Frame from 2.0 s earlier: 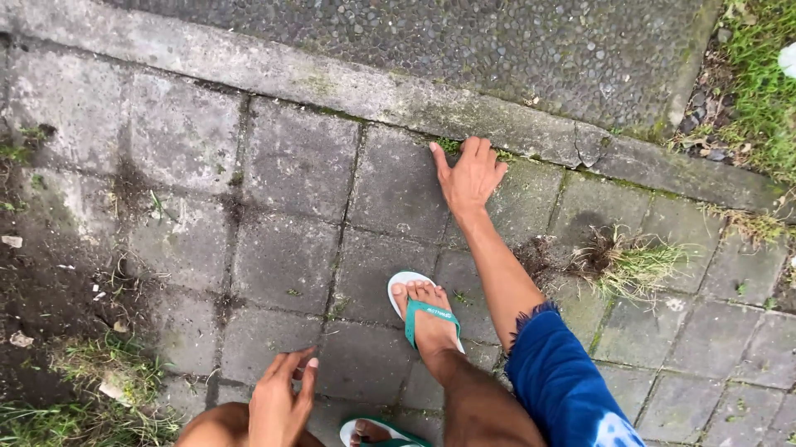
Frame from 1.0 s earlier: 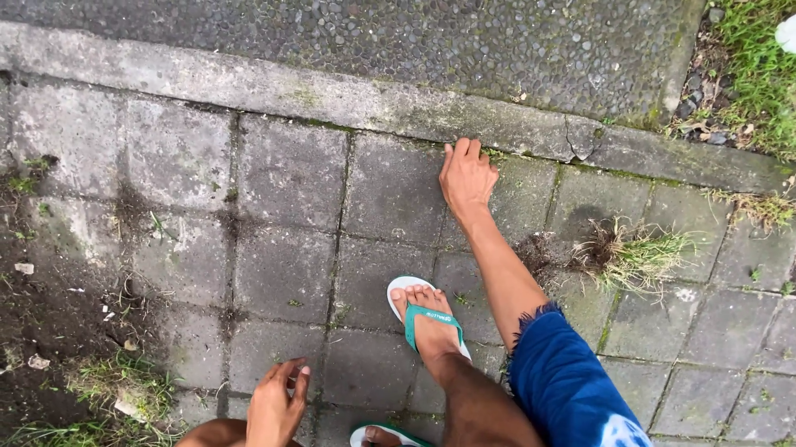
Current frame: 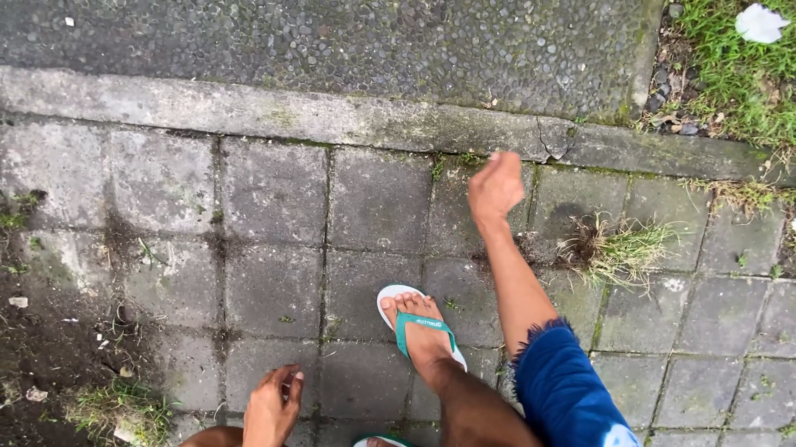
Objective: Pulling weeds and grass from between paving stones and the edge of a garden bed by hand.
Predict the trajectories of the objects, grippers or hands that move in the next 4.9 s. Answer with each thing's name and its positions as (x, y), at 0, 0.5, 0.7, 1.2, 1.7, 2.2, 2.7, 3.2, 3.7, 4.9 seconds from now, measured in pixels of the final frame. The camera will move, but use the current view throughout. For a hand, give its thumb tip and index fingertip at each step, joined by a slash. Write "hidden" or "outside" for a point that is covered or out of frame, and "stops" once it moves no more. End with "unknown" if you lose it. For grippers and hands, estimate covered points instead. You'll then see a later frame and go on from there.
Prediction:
small green weed clump: (463, 160) (461, 163) (450, 164) (449, 163) (477, 156) (486, 180) (466, 165) (481, 161) (538, 229) (538, 229)
right hand: (500, 156)/(494, 160) (453, 157)/(475, 164) (477, 162)/(471, 165) (430, 167)/(461, 174) (490, 155)/(484, 164) (437, 158)/(443, 160) (456, 158)/(472, 157) (494, 161)/(492, 159) (447, 162)/(472, 167) (468, 162)/(464, 163)

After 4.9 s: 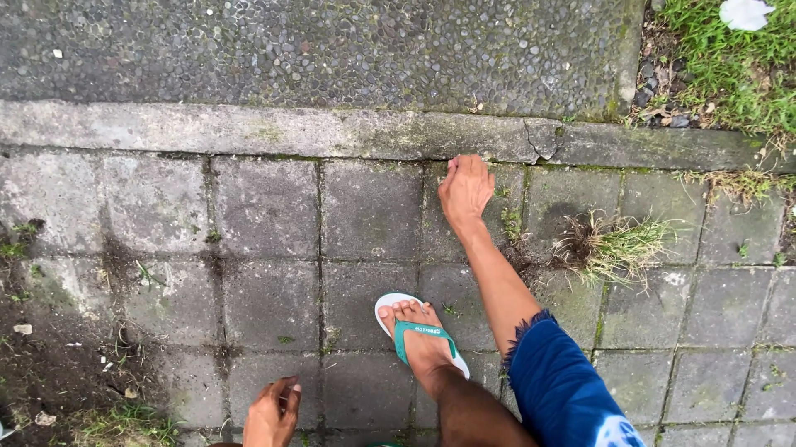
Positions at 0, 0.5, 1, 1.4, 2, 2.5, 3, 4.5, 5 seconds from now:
left hand: (296, 388)/(296, 381) (296, 389)/(295, 381) (298, 386)/(298, 376) (297, 387)/(297, 378) (293, 386)/(294, 380) (296, 384)/(297, 376) (299, 381)/(298, 374) outside outside
right hand: (457, 167)/(454, 168) (460, 166)/(465, 166) (516, 191)/(513, 192) (452, 170)/(467, 166) (497, 173)/(499, 173) (509, 183)/(504, 173) (470, 173)/(467, 171) outside outside

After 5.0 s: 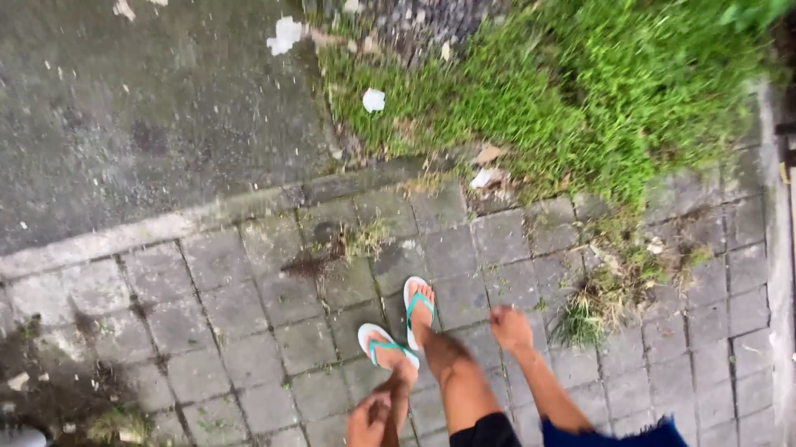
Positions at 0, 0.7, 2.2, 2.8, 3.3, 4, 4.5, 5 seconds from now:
dry brownish grass tuft: (423, 184) (423, 184) (431, 180) (421, 182) (434, 179) (423, 178) (441, 176) hidden
left hand: (386, 400)/(391, 395) (419, 278)/(418, 282) (401, 283)/(398, 282) (402, 283)/(400, 281) stops
right hand: (492, 315)/(497, 323) (392, 194)/(403, 187) (397, 185)/(410, 185) (435, 173)/(443, 175) (423, 190)/(420, 188) (440, 172)/(438, 174) (426, 189)/(432, 184) (423, 183)/(443, 180)

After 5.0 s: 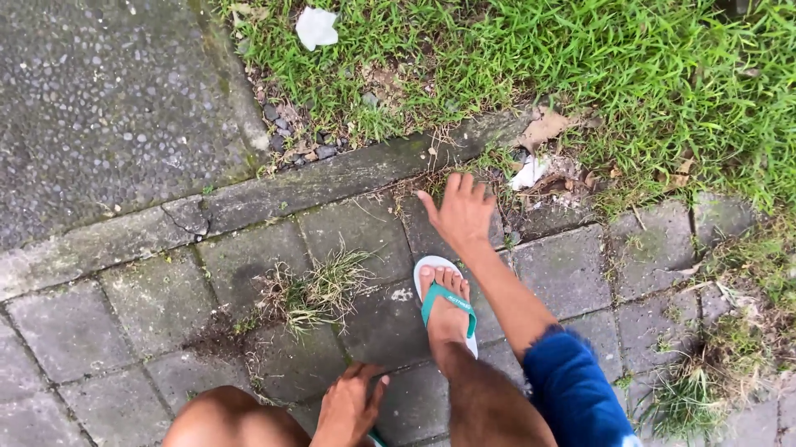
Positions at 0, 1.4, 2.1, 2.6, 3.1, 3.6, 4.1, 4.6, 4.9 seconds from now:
leafy green grass sprig: (496, 160) (496, 160) (505, 170) (504, 164) (509, 170) (511, 198) (509, 226) stops
left hand: (385, 379)/(383, 369) (384, 372)/(379, 365) (382, 373)/(378, 364) (378, 374)/(372, 365) (376, 373)/(371, 364) (375, 369)/(371, 360) (372, 368)/(367, 361) (376, 389)/(371, 379) (374, 405)/(369, 392)
right hand: (418, 192)/(456, 183) (493, 179)/(524, 159) (510, 169)/(520, 173) (454, 168)/(472, 168) (482, 165)/(509, 169) (495, 212)/(522, 232) (533, 158)/(523, 158) (385, 212)/(406, 189) (404, 205)/(401, 200)

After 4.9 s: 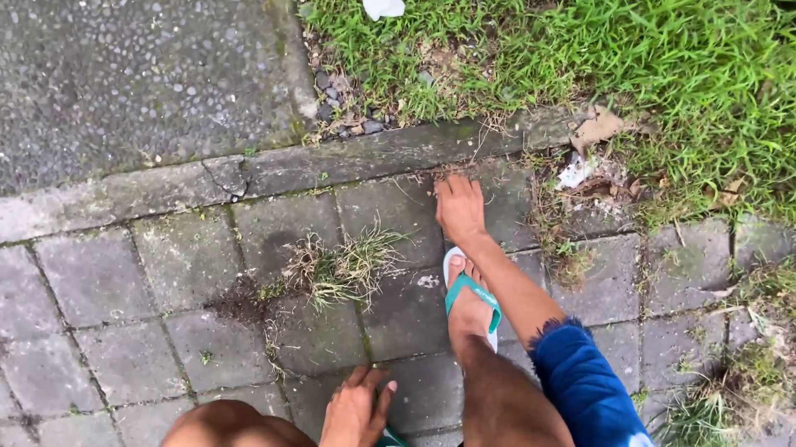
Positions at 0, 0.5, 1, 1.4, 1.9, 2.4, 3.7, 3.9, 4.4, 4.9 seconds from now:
left hand: (392, 385)/(387, 372) (387, 396)/(384, 383) (388, 396)/(383, 382) (394, 397)/(392, 381) (399, 400)/(396, 382) (400, 403)/(397, 386) (406, 399)/(403, 380) (402, 403)/(399, 386) (412, 441)/(408, 415) (387, 417)/(381, 392)
right hand: (442, 189)/(438, 185) (450, 182)/(457, 179) (476, 162)/(470, 160) (414, 172)/(429, 173) (452, 184)/(452, 183) (450, 178)/(438, 174) (435, 206)/(433, 185) (449, 198)/(437, 192) (489, 224)/(494, 199) (368, 144)/(355, 135)

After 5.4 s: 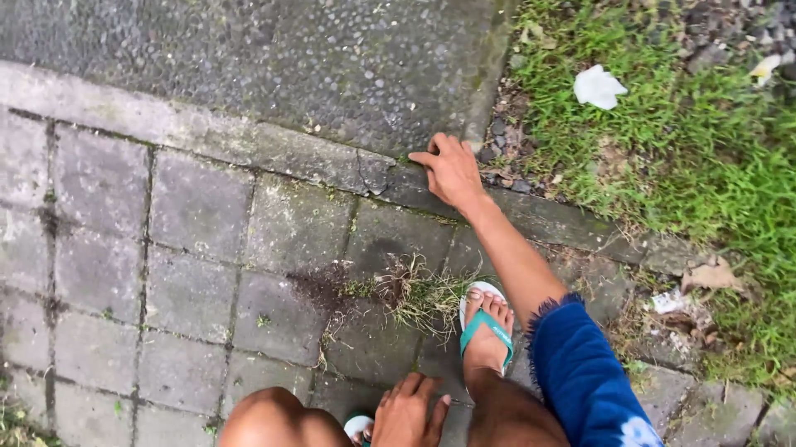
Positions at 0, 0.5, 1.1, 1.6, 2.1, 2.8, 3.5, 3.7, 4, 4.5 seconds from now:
left hand: (447, 400)/(440, 384) (456, 389)/(447, 370) (464, 405)/(455, 388) (458, 404)/(452, 388) (454, 388)/(445, 371) (447, 389)/(437, 373) (446, 388)/(437, 372) (448, 390)/(439, 375) (457, 406)/(449, 390) (435, 385)/(426, 369)
right hand: (428, 165)/(409, 153) (414, 157)/(401, 156) (474, 232)/(454, 227) (489, 179)/(491, 160) (619, 192)/(609, 192) (492, 177)/(481, 184) (479, 172)/(474, 174) (540, 135)/(536, 131) (509, 220)/(500, 210) (492, 177)/(488, 172)

